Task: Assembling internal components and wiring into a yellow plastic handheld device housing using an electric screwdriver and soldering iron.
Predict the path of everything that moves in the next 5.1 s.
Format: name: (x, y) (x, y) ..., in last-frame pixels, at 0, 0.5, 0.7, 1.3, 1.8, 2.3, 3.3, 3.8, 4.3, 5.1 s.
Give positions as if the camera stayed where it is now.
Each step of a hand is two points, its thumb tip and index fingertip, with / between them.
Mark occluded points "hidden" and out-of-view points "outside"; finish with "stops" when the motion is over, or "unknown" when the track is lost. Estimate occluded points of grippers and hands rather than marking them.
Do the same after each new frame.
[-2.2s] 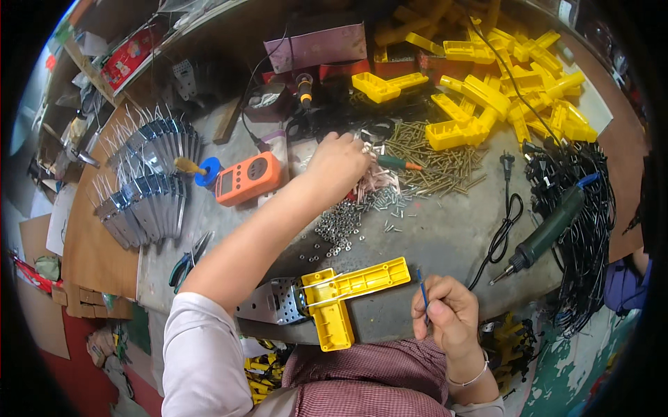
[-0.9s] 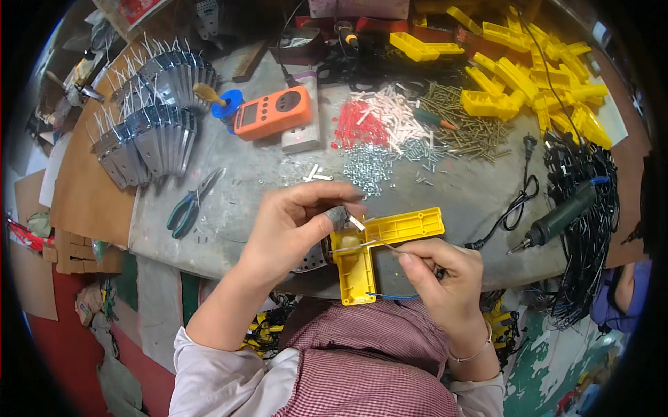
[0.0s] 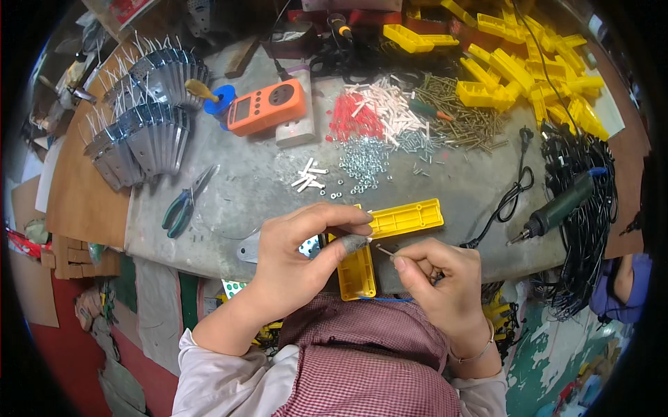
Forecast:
small white sleeve: (367, 239) (368, 241) (369, 242) (370, 245) (373, 253) (375, 260) (425, 236) (437, 242) (431, 253) (440, 246)
left hand: (338, 247)/(360, 218) (345, 247)/(373, 228) (347, 245)/(375, 228) (346, 253)/(357, 230) (350, 254)/(372, 239) (360, 263)/(354, 238) (306, 182)/(308, 174) (363, 240)/(367, 227) (372, 251)/(371, 237) (369, 261)/(370, 252)
right hand: (401, 259)/(403, 257) (395, 262)/(404, 264) (399, 262)/(405, 264) (405, 266)/(406, 264) (401, 269)/(405, 268) (396, 268)/(391, 261) (410, 242)/(413, 245) (410, 244)/(409, 241) (407, 260)/(403, 259) (402, 252)/(404, 258)

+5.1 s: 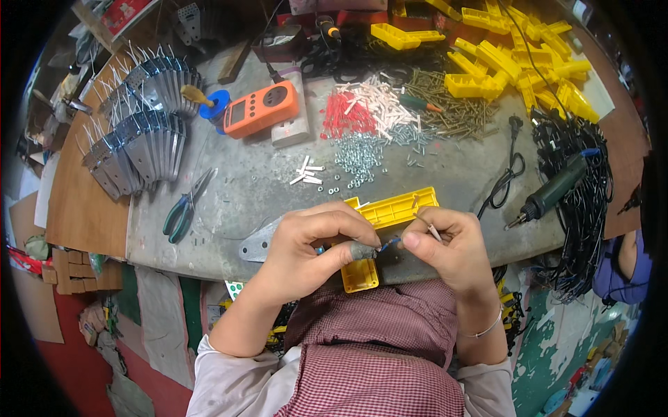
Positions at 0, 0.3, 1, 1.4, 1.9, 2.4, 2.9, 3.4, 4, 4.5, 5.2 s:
yellow housing with metal heating plate: (355, 208) (355, 208) (355, 208) (355, 208) (355, 208) (355, 208) (355, 235) (345, 249) (341, 244) (349, 226) (349, 226)
black power cord with plug: (500, 190) (498, 189) (502, 190) (498, 192) (501, 181) (511, 173) (515, 182) (452, 198) (449, 198) (446, 198) (451, 195)
small white sleeve: (435, 232) (435, 233) (413, 245) hidden hidden hidden (438, 209) (423, 205) hidden hidden hidden
small white sleeve: (372, 233) (371, 231) (392, 247) (402, 256) hidden hidden hidden hidden hidden hidden hidden
small red indicator light with leads: hidden hidden hidden hidden hidden hidden (391, 185) (384, 205) hidden hidden hidden
left hand: (366, 251)/(367, 243) (364, 235)/(360, 224) (361, 245)/(369, 228) (371, 265)/(384, 243) (230, 237)/(237, 219) (320, 137)/(317, 133) (379, 213)/(366, 207) (358, 236)/(347, 230) (314, 235)/(326, 222) (345, 242)/(350, 226) (338, 241)/(343, 226)
right hand: (398, 240)/(401, 247) (405, 238)/(403, 240) (396, 251)/(401, 238) (410, 262)/(415, 253) (410, 245)/(403, 246) (430, 234)/(419, 233) (397, 208)/(387, 203) (373, 220)/(377, 212) (362, 240)/(361, 227) (378, 245)/(375, 236) (385, 223)/(383, 222)

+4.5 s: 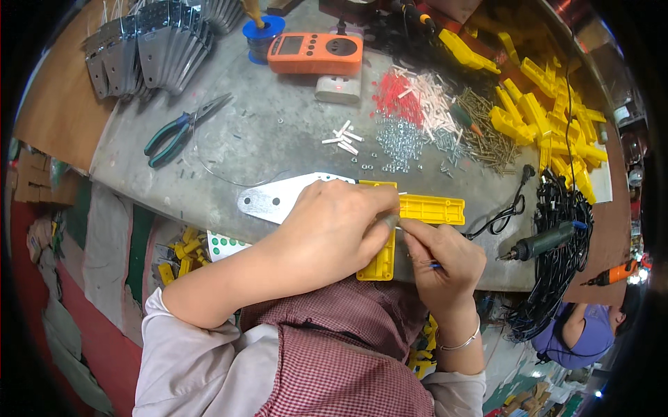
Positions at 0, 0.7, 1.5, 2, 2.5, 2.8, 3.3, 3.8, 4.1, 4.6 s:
black power cord with plug: (502, 219) (507, 218) (493, 213) (489, 214) (495, 213) (496, 216) (500, 216) (504, 211) (504, 211) (503, 217)
small red indicator light with leads: hidden hidden hidden (400, 228) (396, 238) (389, 243) (380, 230) (378, 234) (380, 238) (380, 239)
left hand: (376, 225)/(384, 210) (370, 223)/(383, 209) (373, 227)/(390, 212) (373, 232)/(387, 219) (374, 243)/(388, 233) (365, 246)/(383, 237) (349, 226)/(378, 219) (370, 200)/(381, 186) (374, 206)/(381, 192) (374, 221)/(390, 205)
right hand: (405, 239)/(408, 229) (425, 220)/(420, 217) (403, 231)/(408, 229) (403, 234)/(409, 225) (399, 247)/(407, 239) (395, 254)/(406, 242) (414, 252)/(421, 226) (409, 220)/(416, 213) (415, 217)/(414, 202) (408, 215)/(415, 214)

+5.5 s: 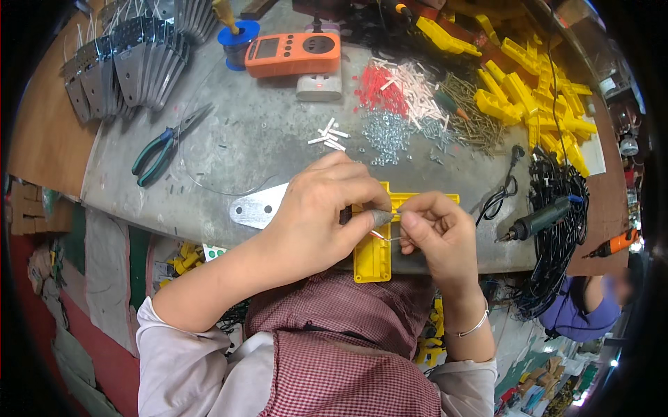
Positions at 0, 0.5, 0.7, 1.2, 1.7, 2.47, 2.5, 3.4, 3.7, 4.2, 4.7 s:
black power cord with plug: (495, 203) (487, 200) (481, 202) (486, 198) (489, 190) (492, 203) stops
black and orange soldering iron: (400, 7) (400, 7) (400, 7) (400, 7) (400, 7) (400, 8) (402, 9) (519, 194) (519, 198) (518, 195) (533, 209)
small red indicator light with leads: (376, 235) (375, 237) hidden hidden hidden (336, 218) stops
thin silver solder wire: (209, 188) (209, 188) (209, 188) (209, 188) (209, 188) (182, 162) (181, 163) (256, 139) (254, 132) hidden hidden
left hand: (365, 219)/(376, 205) (369, 221)/(383, 205) (370, 219)/(386, 209) (366, 225)/(382, 218) (363, 230)/(381, 220) (245, 209)/(254, 191) (245, 209)/(255, 189) (345, 219)/(378, 206) (362, 220)/(381, 208) (360, 222)/(383, 209) (332, 229)/(373, 208)
right hand: (407, 214)/(404, 210) (399, 217)/(399, 212) (396, 214)/(398, 222) (393, 246)/(395, 228) (396, 234)/(405, 222) (423, 57)/(421, 28) (416, 51)/(413, 16) (569, 161)/(549, 156) (566, 166)/(548, 161) (563, 163)/(545, 157) (582, 177)/(563, 175)

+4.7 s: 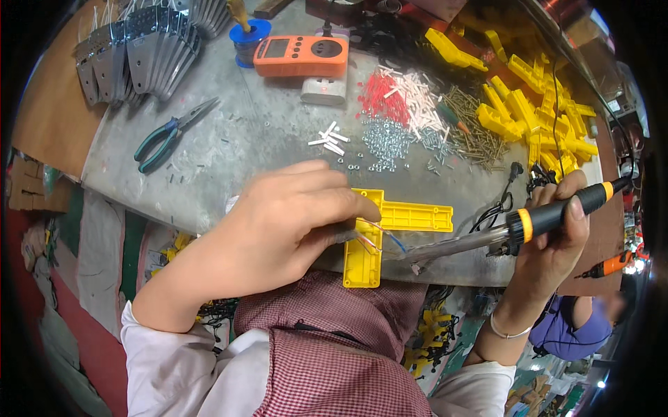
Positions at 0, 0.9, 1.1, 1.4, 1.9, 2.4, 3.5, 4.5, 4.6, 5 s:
yellow housing with metal heating plate: (365, 219) (365, 219) (365, 219) (365, 219) (365, 219) (365, 219) (372, 223) (358, 234) (363, 238) (371, 223)
black power cord with plug: (486, 219) (486, 219) (486, 219) (486, 219) (486, 219) (486, 202) (492, 208) (503, 197) stops
black and orange soldering iron: (524, 224) (512, 223) (512, 218) (549, 179) (430, 21) hidden hidden hidden hidden hidden
green and orange screwdriver: (452, 118) (452, 118) (452, 118) (452, 118) (452, 118) (452, 118) (452, 118) (531, 174) (528, 222) (453, 223)
small white sleeve: (415, 269) (415, 269) (415, 269) (415, 269) (415, 269) (391, 245) (374, 269) (374, 269) (374, 269) hidden
small white sleeve: hidden (418, 272) (418, 272) hidden hidden hidden (391, 237) (376, 251) (382, 252) hidden
left hand: (326, 230)/(368, 213) (296, 187)/(324, 168) (260, 167)/(268, 147) (344, 252)/(361, 232) (358, 255)/(375, 238) (345, 242)/(372, 226) (359, 232)/(372, 223) (346, 248)/(350, 239) (350, 247)/(355, 240) (362, 236)/(371, 223)
right hand: (576, 197)/(558, 194) (564, 197)/(547, 191) (566, 190)/(549, 185) (586, 160)/(575, 155) (423, 40)/(428, 28) (393, 267)/(401, 258) (390, 265)/(396, 259) (544, 162)/(508, 153) (555, 183)/(504, 190) (489, 161)/(448, 247)

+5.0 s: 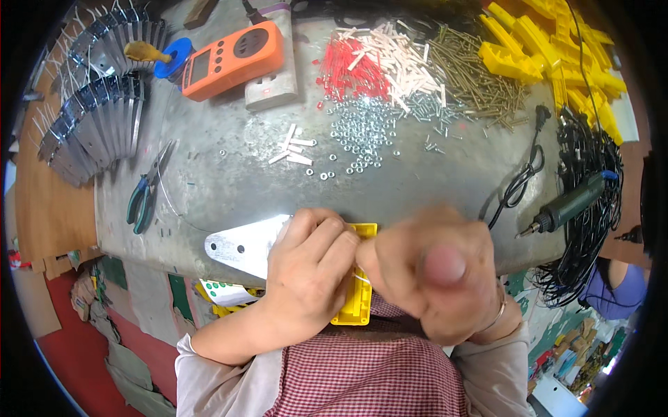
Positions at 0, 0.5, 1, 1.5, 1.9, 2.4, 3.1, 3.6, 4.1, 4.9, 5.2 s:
yellow housing with metal heating plate: (355, 246) (349, 242) (346, 252) (349, 247) (346, 249) (335, 250) (336, 254) (340, 241) (345, 240) (335, 249) (332, 248)
black power cord with plug: (516, 190) (516, 190) (516, 190) (514, 229) (525, 238) (527, 226) (510, 239) (510, 239) (510, 239) (519, 236) (516, 237)
yellow plastic housing cover: (511, 63) (511, 63) (511, 63) (511, 63) (511, 63) (511, 63) (537, 133) (507, 196) (552, 286) (358, 275) (353, 280)
green and orange screwdriver: (443, 265) (451, 149) (444, 80) stops
left hand: (348, 262)/(351, 251) (481, 316)/(501, 300) (361, 333)/(385, 288) (358, 308)/(367, 273) (347, 287)/(381, 260) (345, 294)/(367, 258) (346, 295)/(375, 261) (348, 287)/(378, 249) (350, 288)/(384, 248) (308, 342)/(317, 334) (362, 318)/(381, 303)
right hand: (462, 259)/(424, 311) (471, 250)/(438, 266) (494, 233)/(478, 205) (482, 277)/(483, 263) (464, 264)/(465, 250) (452, 260)/(456, 247) (520, 163)/(534, 167) (527, 218)/(522, 189) (520, 269)/(515, 217) (398, 272)/(398, 234) (397, 272)/(391, 241)

